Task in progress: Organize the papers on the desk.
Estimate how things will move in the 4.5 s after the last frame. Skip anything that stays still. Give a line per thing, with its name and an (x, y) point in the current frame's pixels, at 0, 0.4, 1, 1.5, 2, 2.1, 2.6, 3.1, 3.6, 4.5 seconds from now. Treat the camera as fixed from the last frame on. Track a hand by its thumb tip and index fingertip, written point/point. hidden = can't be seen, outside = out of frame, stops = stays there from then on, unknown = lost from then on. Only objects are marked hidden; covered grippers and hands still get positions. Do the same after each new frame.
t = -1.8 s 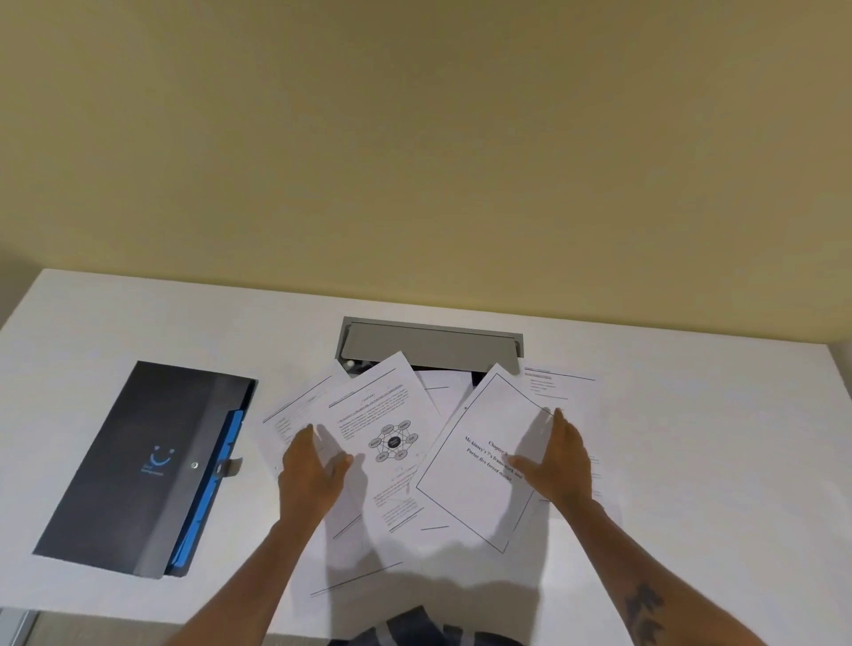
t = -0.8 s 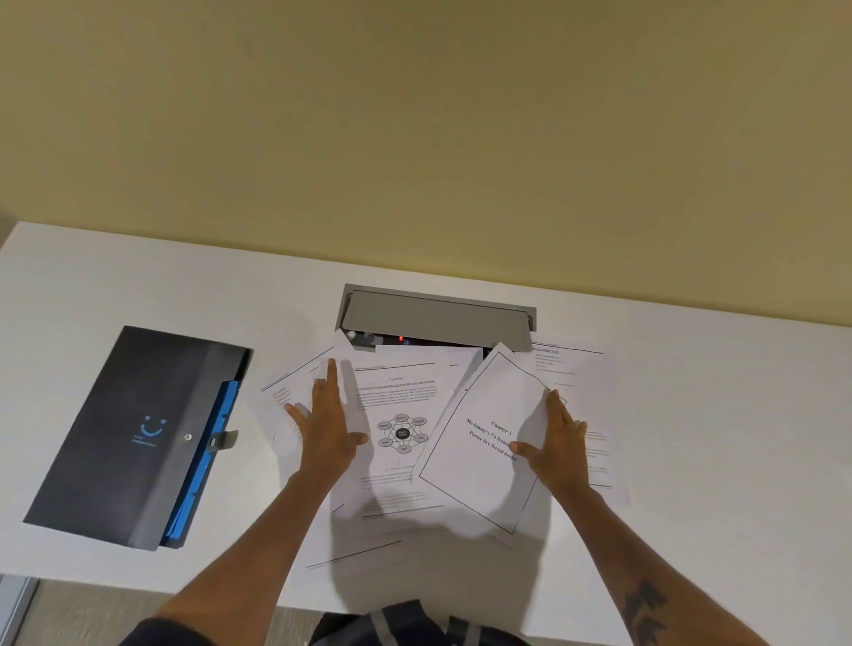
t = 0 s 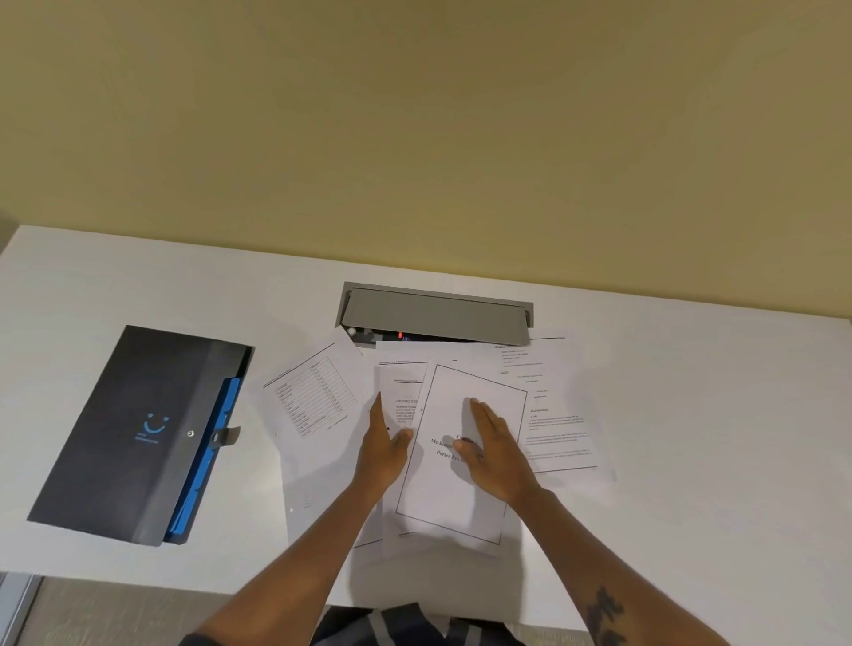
paper stack with chapter title page: (461, 452) (465, 455) (443, 459) (419, 479) (416, 479) (420, 460) (441, 444) (430, 466) (406, 479) (412, 481)
paper with circular diagram: (406, 433) (408, 435) (389, 431) hidden hidden hidden hidden hidden hidden hidden
paper with list and paragraphs: (549, 406) (549, 406) (549, 406) (549, 406) (549, 406) (549, 406) (549, 406) (549, 406) (546, 413) (555, 431)
left hand: (414, 427)/(388, 392) (432, 441)/(393, 398) (403, 462)/(376, 412) (366, 497)/(364, 434) (377, 473)/(367, 430) (376, 455)/(358, 411) (389, 451)/(370, 422) (385, 450)/(369, 419) (358, 474)/(353, 463) (363, 481)/(360, 473)
right hand: (456, 436)/(475, 399) (439, 458)/(448, 417) (493, 462)/(518, 437) (460, 463)/(462, 441) (461, 457)/(462, 460) (468, 444)/(467, 435) (473, 462)/(494, 430) (489, 435)/(484, 442) (544, 468)/(621, 458) (561, 504)/(606, 494)

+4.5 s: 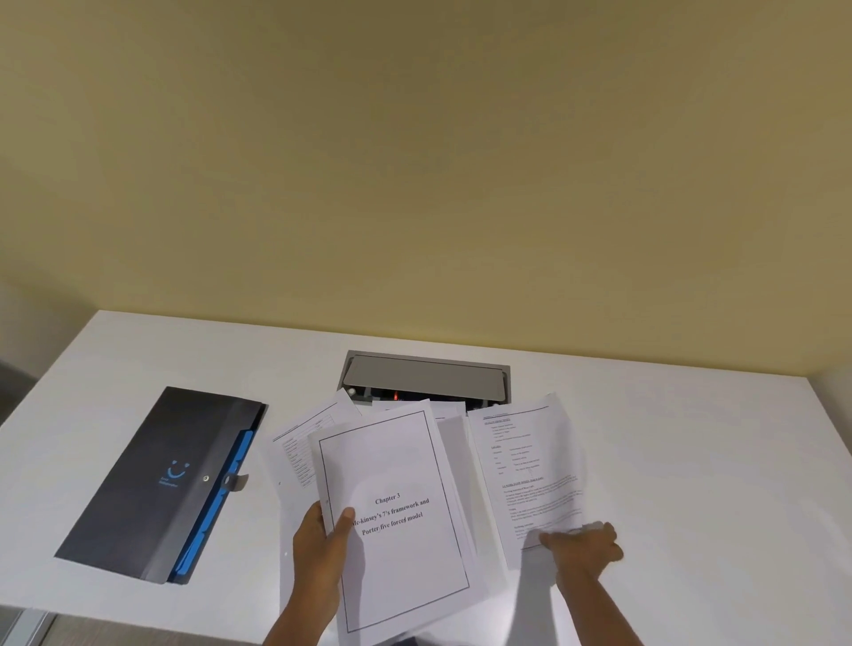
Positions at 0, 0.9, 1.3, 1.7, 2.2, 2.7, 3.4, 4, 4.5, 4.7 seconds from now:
paper stack with chapter title page: (393, 513) (421, 515) (420, 504) (417, 497) (337, 515) (313, 526) (302, 524) (308, 507) (330, 495) (349, 497)
paper with list and paragraphs: (527, 476) (554, 504) (511, 506) hidden hidden hidden hidden hidden hidden hidden
paper with bacteria illustrations: (463, 473) (463, 473) (463, 473) (463, 473) (463, 473) (415, 476) (418, 483) (488, 473) (507, 463) (466, 481)
left hand: (349, 511)/(347, 503) (384, 517)/(380, 508) (382, 510)/(380, 501) (383, 511)/(381, 501) (302, 539)/(297, 535) (274, 550)/(265, 549) (261, 549)/(250, 546) (266, 522)/(260, 512) (289, 506)/(287, 497) (309, 502)/(309, 492)
right hand: (536, 549)/(582, 540) (546, 566)/(563, 557) (488, 580)/(491, 567) (447, 591)/(438, 574) (445, 522)/(439, 507) (430, 438)/(469, 401) (449, 453)/(459, 455) (535, 430)/(534, 438) (555, 413)/(556, 428) (498, 424)/(497, 432)

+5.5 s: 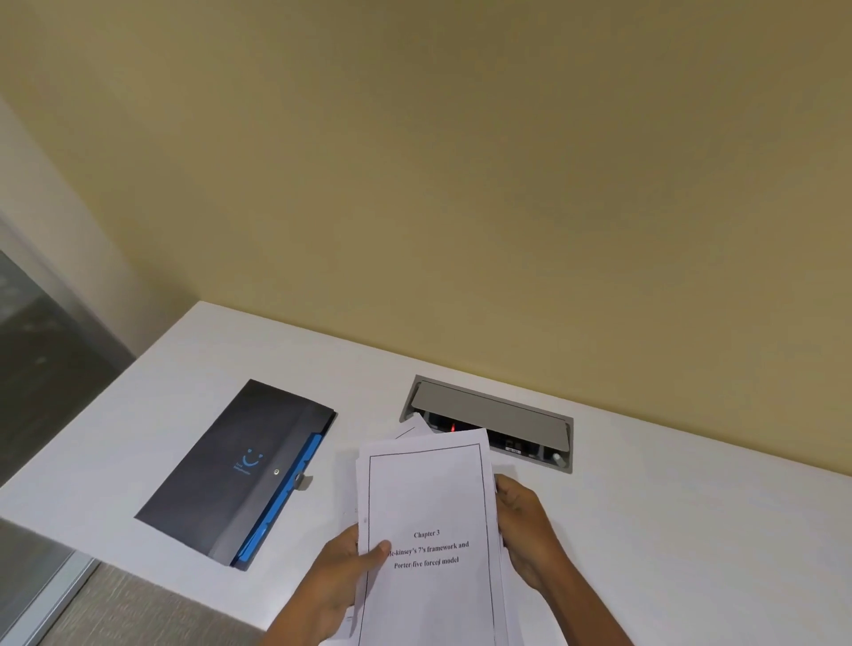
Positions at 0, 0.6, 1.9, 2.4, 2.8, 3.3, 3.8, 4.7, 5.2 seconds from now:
paper stack with chapter title page: (427, 546) (314, 540) (299, 518) (323, 516) (336, 514) (326, 504) (315, 506) (264, 545) (297, 540)
paper with printed table: (413, 428) (420, 486) (421, 488) (440, 488) (417, 508) (404, 539) (391, 537) hidden hidden
paper with dense text: (388, 543) (388, 543) (388, 543) (388, 543) (388, 543) (388, 543) (388, 543) (374, 520) (399, 522)
left hand: (388, 547)/(386, 533) (274, 564)/(270, 554) (263, 541)/(266, 534) (285, 537)/(292, 527) (304, 536)/(314, 528) (304, 535)/(307, 532) (300, 552)/(305, 537) (247, 585)/(251, 564) (274, 579)/(275, 555)
right hand: (475, 489)/(465, 491) (425, 531)/(489, 512) (434, 523)/(504, 511) (472, 518)/(470, 512) (417, 559)/(409, 526) (382, 558)/(376, 521) (365, 563)/(353, 545) (390, 528)/(419, 452) (439, 526)/(448, 501)

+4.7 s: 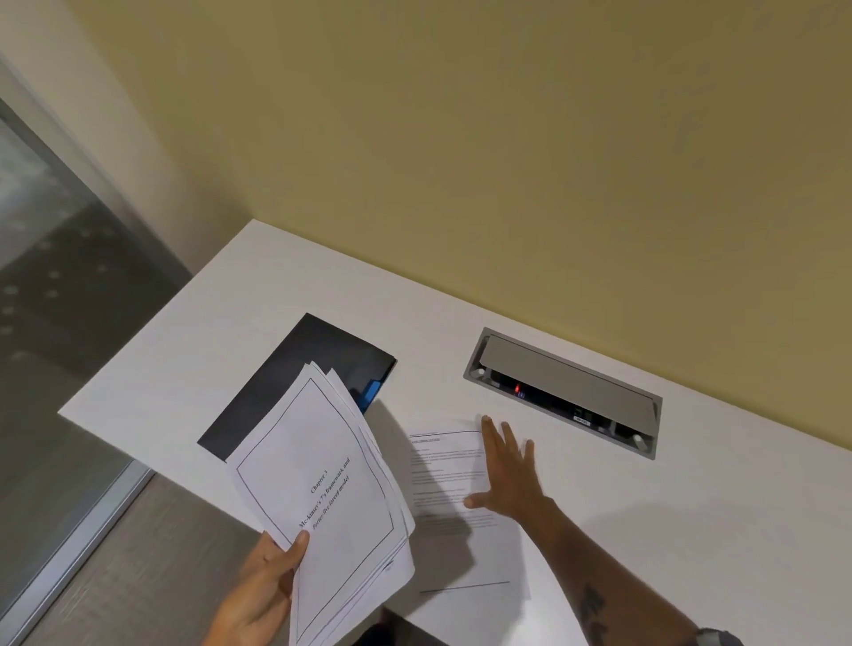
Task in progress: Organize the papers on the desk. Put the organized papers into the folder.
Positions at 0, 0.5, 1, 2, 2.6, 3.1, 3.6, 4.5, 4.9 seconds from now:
black and blue folder: (286, 386) (286, 386) (286, 386) (286, 386) (286, 386) (286, 386) (286, 386) (292, 405) (314, 408)
paper stack with chapter title page: (326, 498) (359, 497) (444, 520) (550, 524) (584, 519) (579, 509) (563, 516) (573, 559) (612, 565)
paper with dense text: (453, 506) (488, 514) (637, 601) hidden hidden hidden hidden hidden hidden
left hand: (311, 539)/(313, 513) (337, 536)/(336, 508) (401, 531)/(397, 496) (488, 506)/(496, 479) (520, 506)/(524, 472) (518, 497)/(517, 465) (471, 475)/(474, 460) (321, 454)/(321, 408) (324, 437)/(337, 405)
right hand: (455, 496)/(489, 418) (505, 499)/(515, 474) (560, 495)/(547, 481) (606, 519)/(611, 506) (617, 541)/(645, 524) (612, 532)/(625, 517) (600, 529)/(606, 517) (610, 581)/(621, 571) (654, 585)/(659, 581)

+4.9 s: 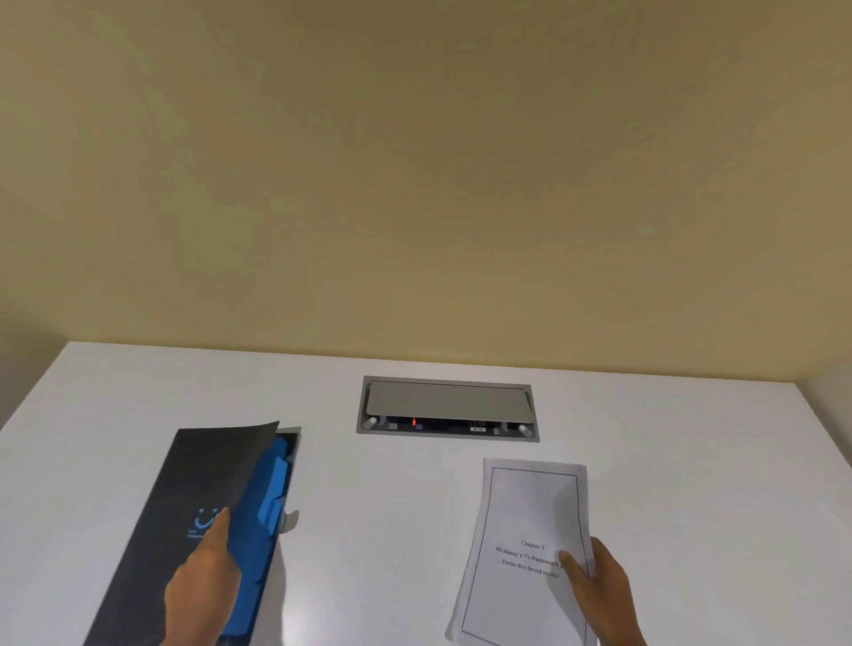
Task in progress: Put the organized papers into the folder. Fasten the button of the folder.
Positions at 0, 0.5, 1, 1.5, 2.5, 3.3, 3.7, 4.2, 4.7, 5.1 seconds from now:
black and blue folder: (197, 533) (382, 546) (492, 536) (476, 539) (485, 534) (495, 544) (483, 547) (475, 545) (466, 542) (462, 541)
paper stack with chapter title page: (528, 555) (604, 522) (657, 501) (550, 525) (471, 522) (508, 545) hidden hidden hidden hidden
left hand: (213, 563)/(220, 519) (373, 548)/(371, 510) (469, 531)/(457, 499) (469, 538)/(453, 503) (460, 538)/(453, 502) (500, 537)/(487, 511) (517, 551)/(501, 515) (501, 598)/(476, 536) (497, 603)/(470, 537) (495, 601)/(468, 535)
right hand: (563, 557)/(565, 551) (643, 526)/(650, 518) (705, 494)/(713, 485) (572, 496)/(572, 481) (465, 509)/(474, 484) (515, 529)/(517, 517) (561, 546)/(561, 554) (543, 538)/(535, 538) (513, 536)/(511, 527) (506, 531)/(506, 521)

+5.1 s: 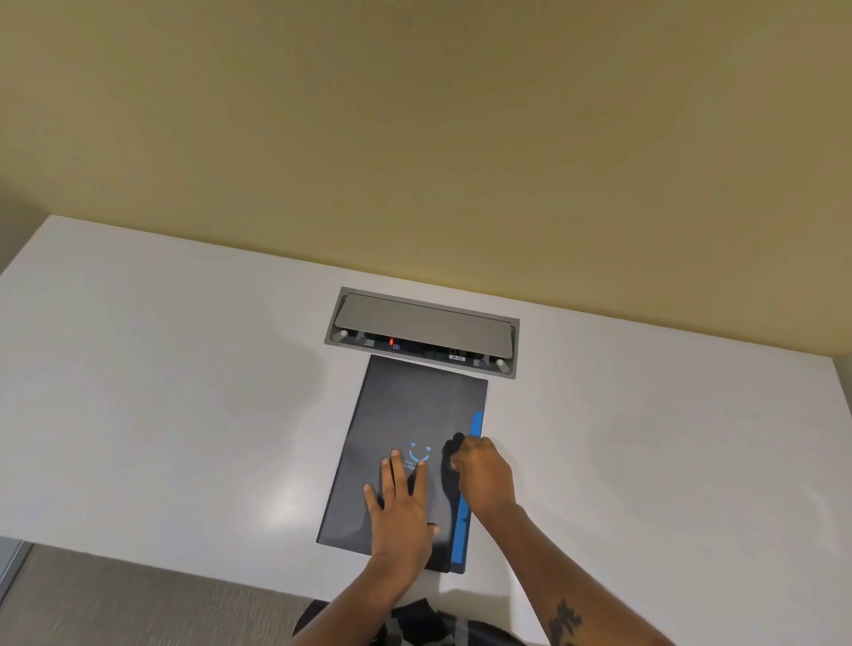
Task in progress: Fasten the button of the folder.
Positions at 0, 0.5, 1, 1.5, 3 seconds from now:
black and blue folder: (406, 461) (407, 461) (411, 461) (403, 463) (253, 328)
left hand: (433, 519)/(418, 456) (436, 518)/(419, 456) (360, 472)/(340, 438) (325, 469)/(340, 456) (193, 325)/(203, 324)
right hand: (456, 458)/(460, 449) (458, 451)/(464, 446) (481, 465)/(487, 460) (473, 495)/(467, 484) (312, 338)/(309, 336)

